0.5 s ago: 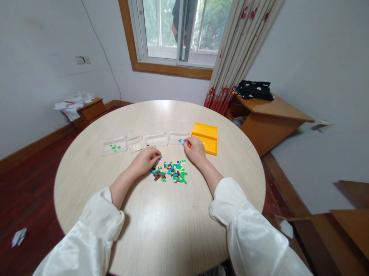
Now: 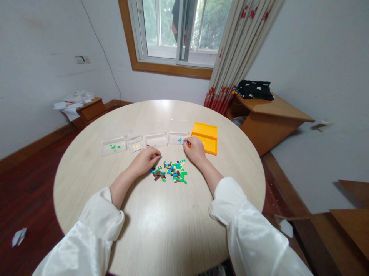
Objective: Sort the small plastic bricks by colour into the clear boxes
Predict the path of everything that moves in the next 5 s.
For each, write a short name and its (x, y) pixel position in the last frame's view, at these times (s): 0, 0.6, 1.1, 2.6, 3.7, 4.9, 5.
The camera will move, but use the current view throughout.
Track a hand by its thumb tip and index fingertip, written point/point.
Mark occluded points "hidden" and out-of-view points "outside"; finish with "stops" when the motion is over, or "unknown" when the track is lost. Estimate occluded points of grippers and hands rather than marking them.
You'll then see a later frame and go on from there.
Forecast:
right hand: (185, 142)/(182, 142) (184, 143)/(181, 143) (178, 147)/(175, 147) (164, 160)/(160, 160) (162, 163)/(157, 162) (165, 156)/(163, 156) (165, 155)/(163, 155)

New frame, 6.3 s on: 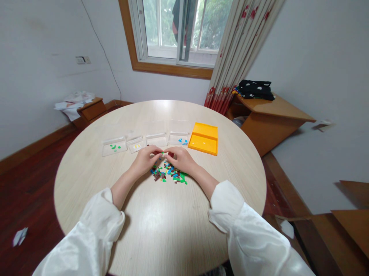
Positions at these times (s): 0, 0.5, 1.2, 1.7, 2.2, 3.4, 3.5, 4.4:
small green brick: (163, 153) (141, 140) (118, 143) (119, 144) (119, 144) (124, 145) stops
left hand: (162, 154)/(164, 155) (140, 141)/(140, 141) (118, 143)/(118, 142) (120, 144)/(118, 144) (120, 144)/(118, 144) (120, 142)/(120, 142) (124, 139)/(125, 139) (163, 157)/(162, 157)
right hand: (165, 156)/(162, 154) (164, 160)/(161, 159) (162, 163)/(159, 162) (165, 161)/(164, 163) (167, 160)/(165, 162) (167, 158)/(166, 160) (167, 158)/(166, 160) (166, 154)/(164, 155)

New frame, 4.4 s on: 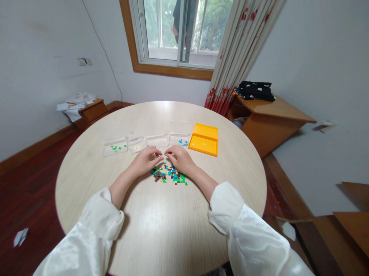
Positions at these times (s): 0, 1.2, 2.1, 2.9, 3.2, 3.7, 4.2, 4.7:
small blue brick: (166, 156) (180, 141) (180, 141) (180, 141) (180, 141) (180, 141) hidden hidden
small blue brick: hidden hidden hidden hidden (157, 161) (157, 159) (157, 155) (158, 151)
left hand: (163, 158)/(162, 158) (160, 157)/(160, 159) (160, 156)/(160, 159) (158, 160)/(157, 160) (157, 162)/(157, 162) (157, 159)/(158, 160) (157, 155)/(158, 156) (157, 152)/(158, 152)
right hand: (166, 155)/(164, 156) (183, 142)/(179, 142) (187, 143)/(182, 134) (185, 144)/(179, 139) (185, 145)/(179, 141) (184, 145)/(178, 142) (184, 145)/(178, 142) (181, 147)/(174, 145)

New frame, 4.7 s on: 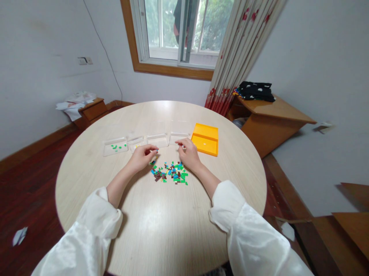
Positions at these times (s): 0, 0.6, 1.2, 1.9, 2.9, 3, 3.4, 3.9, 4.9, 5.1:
small blue brick: (158, 150) (161, 152) (162, 155) (164, 154) (187, 142) (187, 142) (187, 142) (187, 142) hidden hidden
left hand: (157, 152)/(159, 152) (163, 154)/(161, 148) (164, 158)/(165, 150) (164, 156)/(164, 151) (155, 150)/(158, 149) (156, 151)/(158, 150) (156, 152)/(157, 151) (155, 151)/(158, 151) (157, 158)/(156, 159) (156, 158)/(155, 160)
right hand: (181, 147)/(174, 145) (163, 156)/(159, 154) (163, 157)/(160, 155) (165, 155)/(164, 156) (187, 142)/(185, 142) stops

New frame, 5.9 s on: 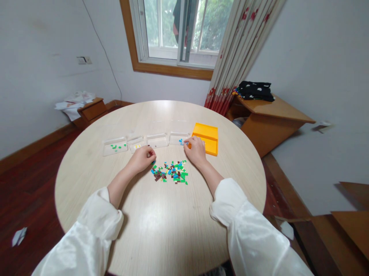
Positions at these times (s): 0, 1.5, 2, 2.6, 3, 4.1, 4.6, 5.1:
small pale yellow brick: (155, 158) (134, 145) (134, 145) (134, 145) (134, 145) hidden hidden hidden
left hand: (154, 157)/(154, 159) (133, 145)/(134, 146) (133, 145)/(134, 147) (134, 146)/(134, 147) (134, 146)/(134, 147) (135, 145)/(136, 146) (143, 145)/(145, 147) (149, 148)/(150, 150)
right hand: (186, 143)/(184, 143) (178, 147)/(176, 147) (166, 168)/(165, 167) (168, 167)/(165, 167) (167, 167)/(164, 166) (168, 161)/(164, 162) (169, 159)/(164, 158) (166, 166)/(163, 166)

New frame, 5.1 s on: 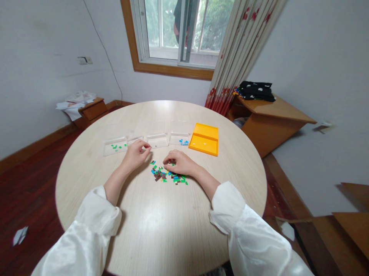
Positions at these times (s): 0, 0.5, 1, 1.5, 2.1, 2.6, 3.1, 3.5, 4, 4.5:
small brown brick: (164, 164) (164, 163) (164, 161) (164, 158) (148, 145) (148, 146) hidden hidden hidden hidden
left hand: (149, 148)/(150, 150) (153, 151)/(152, 152) (162, 159)/(160, 159) (163, 158)/(163, 160) (148, 145)/(148, 145) (148, 145)/(149, 145) (152, 146)/(153, 149) (154, 148)/(155, 150) (160, 152)/(160, 153) (165, 156)/(166, 156)
right hand: (166, 166)/(163, 166) (167, 164)/(164, 165) (166, 161)/(165, 162) (167, 159)/(165, 160) (171, 162)/(166, 163) (171, 163)/(164, 163) (170, 163)/(164, 164) (169, 161)/(165, 163) (168, 156)/(166, 155) (166, 155)/(164, 153)

